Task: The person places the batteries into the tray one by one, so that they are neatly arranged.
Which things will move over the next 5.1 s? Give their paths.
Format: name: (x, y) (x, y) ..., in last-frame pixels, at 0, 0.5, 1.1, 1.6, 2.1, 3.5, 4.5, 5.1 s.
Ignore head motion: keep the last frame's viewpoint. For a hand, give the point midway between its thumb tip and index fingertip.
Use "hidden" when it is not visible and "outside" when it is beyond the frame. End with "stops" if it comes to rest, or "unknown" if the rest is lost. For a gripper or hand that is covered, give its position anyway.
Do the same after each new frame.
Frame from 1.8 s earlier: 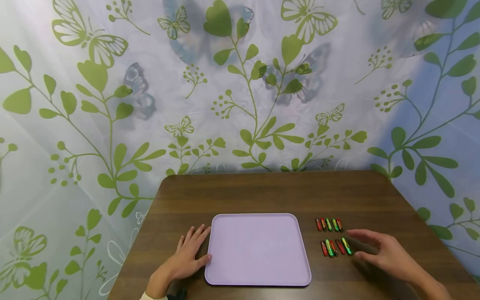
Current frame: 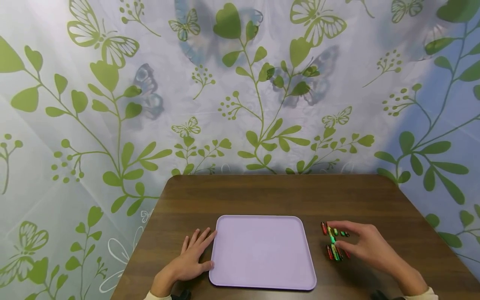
green and yellow battery: (331, 236) (306, 224) (270, 215) (248, 220) (228, 236) (217, 247) stops
right hand: (336, 236) (310, 225) (274, 217) (251, 222) (230, 236) (217, 248) (259, 241) (299, 240)

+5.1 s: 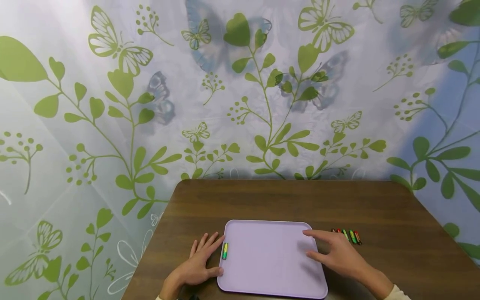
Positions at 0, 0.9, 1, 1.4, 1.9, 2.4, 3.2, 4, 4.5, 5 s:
red and black battery: (357, 260) (357, 260) (357, 260) (359, 260) (358, 260) (360, 257) (320, 239) (274, 228) (249, 230) (237, 243)
right hand: (308, 245) (356, 257) (358, 258) (360, 262) (359, 261) (360, 258) (321, 239) (275, 228) (250, 231) (238, 244)

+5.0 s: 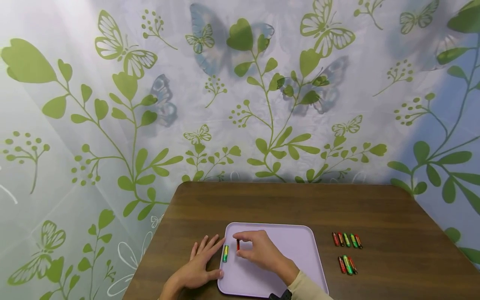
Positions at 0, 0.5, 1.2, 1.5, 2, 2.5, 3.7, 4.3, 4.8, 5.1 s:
red and black battery: (238, 245) (234, 251) (230, 253) stops
right hand: (238, 246) (233, 253) (228, 255) (228, 254) (243, 251) (266, 252) (344, 262) (353, 266) stops

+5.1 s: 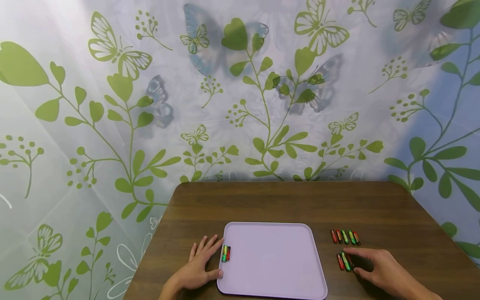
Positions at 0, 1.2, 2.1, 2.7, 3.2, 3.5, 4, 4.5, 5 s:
red and black battery: (349, 260) (311, 229) (272, 227) (247, 239) (238, 245) (236, 250) (232, 251) stops
right hand: (353, 263) (315, 230) (275, 229) (249, 240) (240, 246) (238, 251) (234, 253) (246, 251) (276, 249)

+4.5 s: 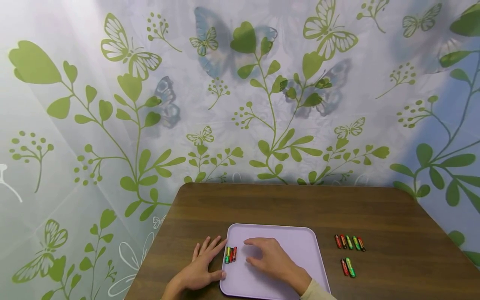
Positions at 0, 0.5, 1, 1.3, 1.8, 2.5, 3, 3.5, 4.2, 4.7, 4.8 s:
green and yellow battery: (350, 268) (350, 268) (350, 268) (350, 268) (350, 268) (350, 266) (350, 263) (331, 249) (288, 240) (267, 243) (264, 244)
right hand: (249, 253) (280, 252) (308, 256) (322, 258) (346, 264) (351, 267) (351, 265) (333, 251) (291, 242) (270, 246) (266, 246)

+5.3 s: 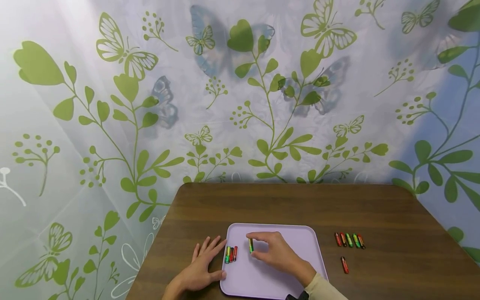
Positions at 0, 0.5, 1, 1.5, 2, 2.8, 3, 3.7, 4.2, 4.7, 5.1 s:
green and yellow battery: (251, 245) (242, 250) (239, 252) stops
red and black battery: (345, 265) (345, 265) (345, 265) (345, 265) (345, 265) (345, 265) (345, 265) (346, 262) (343, 260) (326, 248) (300, 241)
right hand: (253, 247) (243, 251) (239, 254) (251, 252) (281, 250) (327, 254) (336, 256) (346, 264) (346, 261) (327, 250) (303, 243)

